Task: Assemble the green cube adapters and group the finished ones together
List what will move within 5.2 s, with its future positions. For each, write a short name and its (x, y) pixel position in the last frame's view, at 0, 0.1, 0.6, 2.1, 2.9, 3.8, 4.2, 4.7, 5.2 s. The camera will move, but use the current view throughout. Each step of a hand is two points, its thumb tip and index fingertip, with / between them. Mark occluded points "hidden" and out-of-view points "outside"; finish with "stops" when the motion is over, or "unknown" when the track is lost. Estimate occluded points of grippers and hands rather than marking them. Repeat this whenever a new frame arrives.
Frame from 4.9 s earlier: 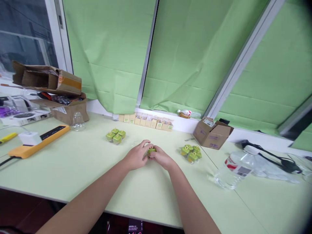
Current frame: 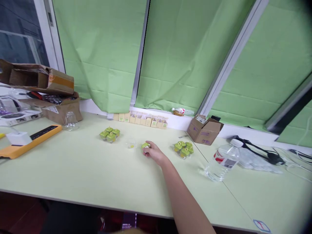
green cube adapter: (145, 146) (143, 144) (144, 148) (141, 145) (140, 144) (144, 144) (140, 141) (140, 145) (141, 145)
left hand: outside/(164, 228) (152, 188)/(160, 184) (143, 150)/(150, 143) (144, 149)/(145, 143) (142, 150)/(143, 142) (145, 147)/(150, 138) (146, 146)/(146, 138) (142, 150)/(144, 143) (142, 151)/(146, 143)
right hand: (143, 149)/(144, 142) (143, 148)/(144, 143) (143, 147)/(142, 145) (149, 142)/(150, 144) (148, 146)/(149, 142) (145, 144)/(145, 143) (150, 138)/(150, 139) stops

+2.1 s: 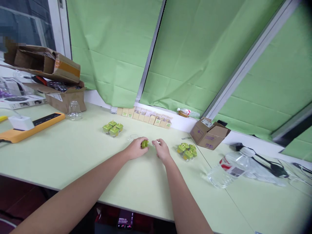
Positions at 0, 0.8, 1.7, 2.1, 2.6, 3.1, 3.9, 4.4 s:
left hand: (147, 148)/(149, 142) (146, 148)/(147, 140) (149, 146)/(155, 138) (150, 145)/(151, 137) (145, 148)/(148, 142) (145, 149)/(150, 142) (145, 150)/(148, 144) (147, 150)/(148, 144)
right hand: (154, 141)/(153, 143) (152, 145)/(153, 141) (149, 142)/(149, 142) (155, 137)/(155, 138) (156, 141)/(155, 138) (155, 139)/(154, 138) (158, 138)/(158, 137) (155, 139)/(154, 139)

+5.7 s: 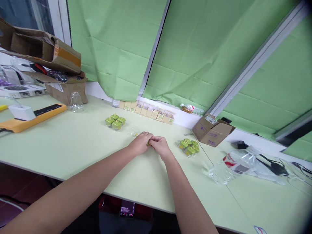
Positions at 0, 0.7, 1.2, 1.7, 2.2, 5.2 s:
green cube adapter: (148, 143) (149, 142) (148, 141) (154, 134) stops
left hand: (150, 144)/(153, 142) (152, 144)/(153, 141) (151, 144)/(154, 139) (151, 134)/(153, 126) (153, 129)/(152, 133) (152, 132)/(152, 136)
right hand: (150, 142)/(149, 143) (150, 139)/(148, 140) (149, 139)/(149, 140) (154, 134)/(154, 134) (155, 133)/(155, 132) (132, 210)/(131, 215)

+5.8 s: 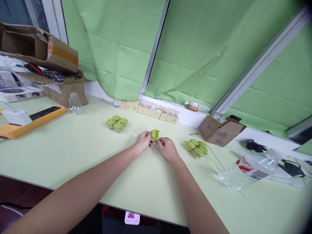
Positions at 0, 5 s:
right hand: (157, 141)/(157, 142) (159, 119)/(158, 121)

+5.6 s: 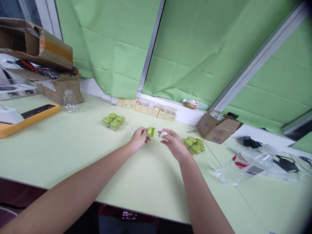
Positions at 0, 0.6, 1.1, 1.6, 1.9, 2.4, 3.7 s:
small white plug insert: (163, 135) (159, 134) (156, 134) (153, 133) (153, 133) (152, 133) (156, 134)
right hand: (163, 135)/(164, 130) (157, 137)/(159, 131) (154, 137)/(156, 130) (152, 137)/(155, 131) (152, 136)/(155, 131) (152, 137)/(153, 131) (159, 135)/(159, 129)

